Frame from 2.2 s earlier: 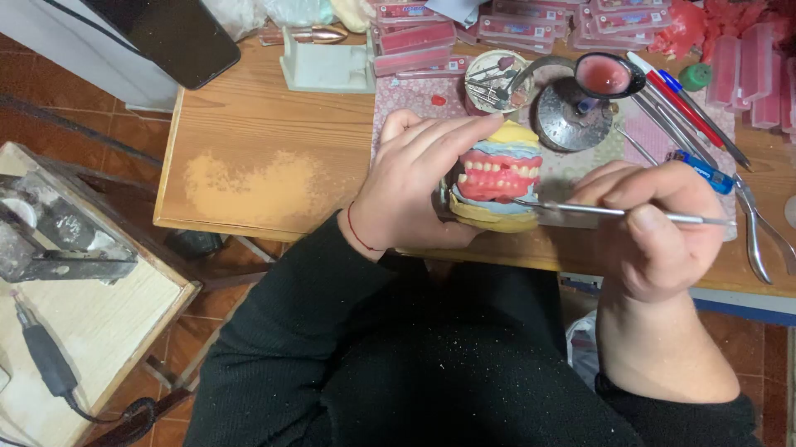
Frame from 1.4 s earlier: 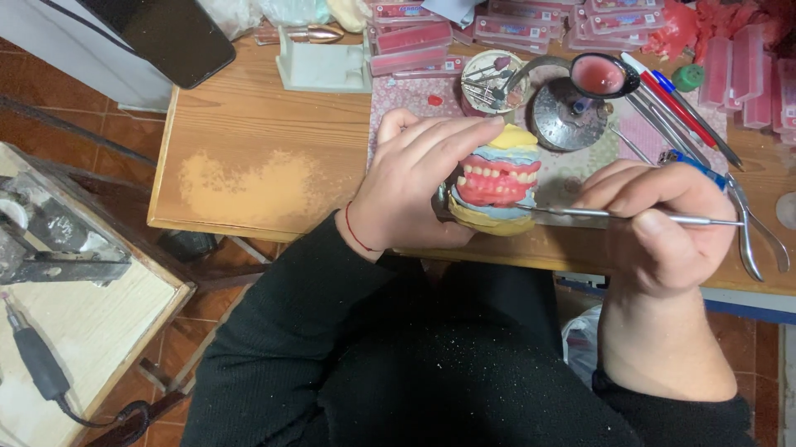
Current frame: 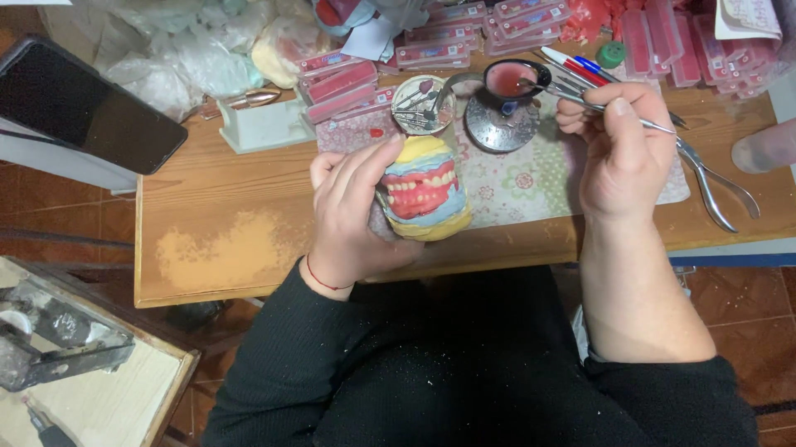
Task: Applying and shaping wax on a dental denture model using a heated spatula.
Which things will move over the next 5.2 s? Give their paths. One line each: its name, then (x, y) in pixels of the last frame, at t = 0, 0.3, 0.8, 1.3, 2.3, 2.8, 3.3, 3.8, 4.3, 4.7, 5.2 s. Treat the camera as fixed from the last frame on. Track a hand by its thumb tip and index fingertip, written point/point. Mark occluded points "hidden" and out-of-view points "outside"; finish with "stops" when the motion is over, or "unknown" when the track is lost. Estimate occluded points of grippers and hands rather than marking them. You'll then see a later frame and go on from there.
metal wax spatula: (597, 107) (589, 106) (587, 99) (542, 190) (553, 199) (554, 200) (543, 195) (544, 195) (616, 92) (587, 100) (584, 96)
left hand: (415, 231)/(396, 141) (418, 232)/(397, 143) (417, 231)/(396, 143) (419, 245)/(398, 146) (420, 251)/(402, 157) (421, 247)/(401, 158) (420, 247)/(405, 156) (418, 250)/(402, 156) (419, 236)/(385, 149) (429, 218)/(372, 139) (428, 223)/(379, 146)
right hand: (622, 98)/(599, 103) (613, 95)/(592, 93) (625, 88)/(590, 89) (583, 180)/(546, 192) (582, 197)/(555, 196) (570, 203)/(550, 199) (569, 190)/(542, 197) (567, 193)/(542, 200) (644, 87)/(612, 99) (611, 88)/(581, 93) (619, 82)/(580, 82)

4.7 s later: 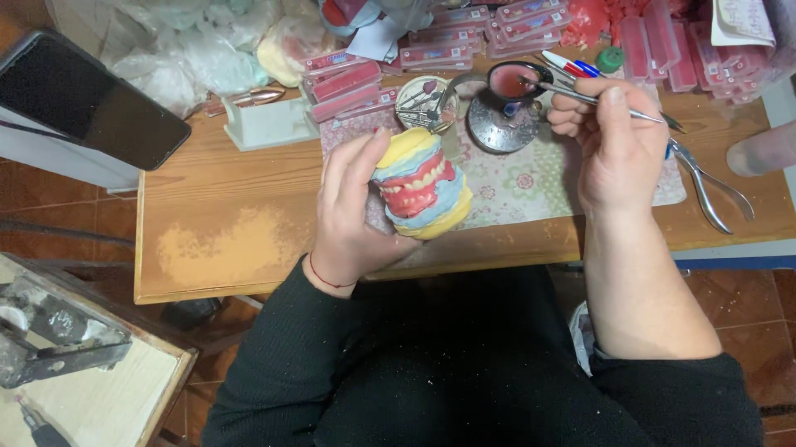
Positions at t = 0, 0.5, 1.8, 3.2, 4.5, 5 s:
metal wax spatula: (592, 101) (589, 97) (541, 208) (533, 243) (560, 183) (605, 89)
left hand: (434, 214)/(381, 133) (433, 220)/(388, 140) (452, 230)/(381, 145) (448, 233)/(385, 148) (437, 220)/(393, 143) (428, 225)/(387, 136)
right hand: (617, 89)/(586, 94) (624, 83)/(585, 83) (585, 213)/(545, 206) (537, 248)/(532, 231) (599, 167)/(569, 188) (644, 79)/(609, 86)

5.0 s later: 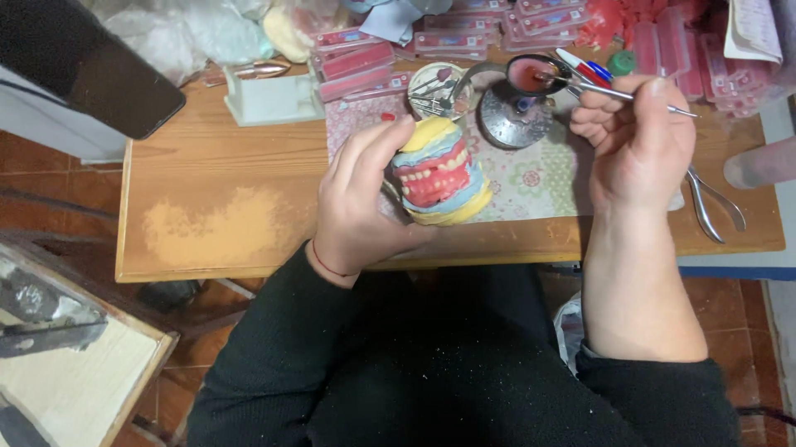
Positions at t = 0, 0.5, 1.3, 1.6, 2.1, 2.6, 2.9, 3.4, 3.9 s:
denture model on articulator: (438, 171) (447, 179) (445, 174) (444, 170) (449, 185) stops
metal wax spatula: (618, 94) (607, 94) (596, 115) (596, 116) (559, 190) (572, 210) (568, 211) (561, 219) (569, 191)
left hand: (435, 219)/(405, 123) (453, 217)/(415, 144) (446, 211)/(410, 146) (441, 211)/(407, 147) (446, 221)/(427, 163) (445, 220)/(424, 167) (441, 222)/(429, 171) (440, 212)/(434, 178) (452, 224)/(421, 178)
right hand: (659, 88)/(622, 92) (643, 83)/(609, 92) (636, 104)/(600, 106) (640, 106)/(605, 113) (599, 178)/(573, 195) (599, 207)/(574, 210) (593, 208)/(569, 211) (577, 220)/(556, 218) (611, 174)/(579, 193)

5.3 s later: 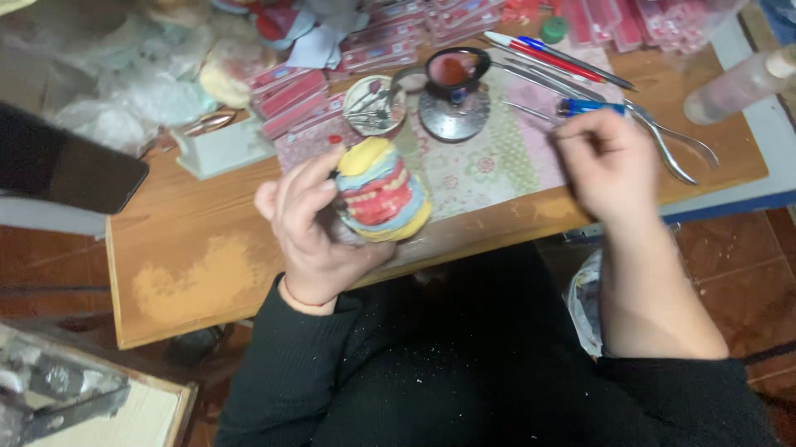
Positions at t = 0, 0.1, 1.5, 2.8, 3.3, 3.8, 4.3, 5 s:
metal wax spatula: (547, 125) (538, 143) (522, 136) (522, 136) (522, 136) (522, 136) (522, 136) (555, 77)
translucent plastic torch bottle: (739, 87) (739, 87) (466, 218) (477, 218) (478, 225) (755, 75) (697, 105) (697, 105)
right hand: (565, 138)/(564, 137) (541, 148)/(540, 136) (450, 257)/(450, 203) (468, 257)/(466, 201) (469, 264)/(468, 207) (734, 88)/(766, 53) (605, 139)/(616, 139) (559, 74)/(564, 64)

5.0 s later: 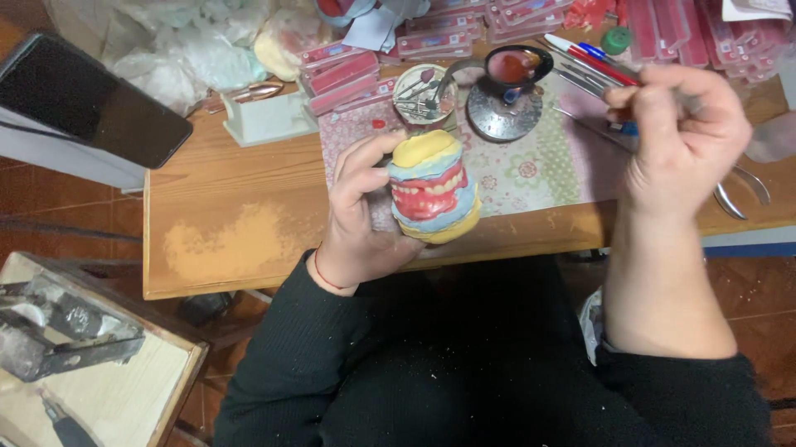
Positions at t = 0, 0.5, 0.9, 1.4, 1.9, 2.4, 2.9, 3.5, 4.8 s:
metal wax spatula: (628, 93) (606, 83) (611, 83) (547, 182) (562, 192) (632, 74) (615, 81) (535, 183) (511, 233)
left hand: (446, 214)/(383, 171) (447, 219)/(379, 168) (439, 221)/(384, 165) (430, 232)/(382, 170) (434, 232)/(382, 178) stops
right hand: (633, 91)/(638, 81) (637, 70)/(615, 73) (641, 80)/(620, 88) (592, 161)/(564, 180) (590, 183)/(568, 188) (664, 75)/(638, 89) (649, 78)/(627, 92) (572, 164)/(547, 177) (507, 227)/(505, 223)

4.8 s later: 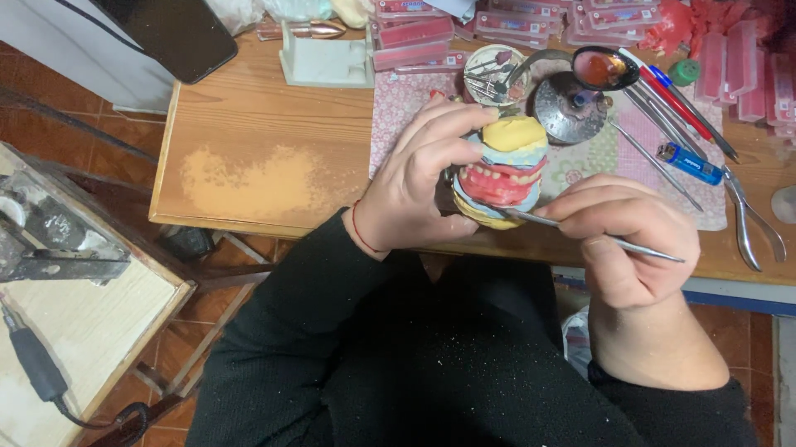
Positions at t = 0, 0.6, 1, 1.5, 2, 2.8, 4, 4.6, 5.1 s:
denture model on articulator: (501, 173) (501, 163) (510, 156) (512, 155) (509, 155) (508, 152) stops
metal wax spatula: (591, 235) (714, 104) (685, 106) (621, 183) (606, 202) (692, 103) (586, 210) (689, 99) (627, 171)
left hand: (490, 216)/(471, 148) (489, 209)/(474, 149) (504, 200)/(482, 158) (483, 177)/(494, 168) (483, 181)/(495, 167) (492, 202)/(491, 158) (480, 177)/(490, 161) (500, 204)/(484, 152) (497, 204)/(488, 152)
right hand: (587, 227)/(580, 224) (764, 114)/(724, 125) (720, 104)/(690, 114) (674, 169)/(638, 188) (631, 201)/(613, 196) (740, 103)/(700, 111) (604, 210)/(590, 206) (736, 95)/(692, 106) (690, 158)/(644, 175)

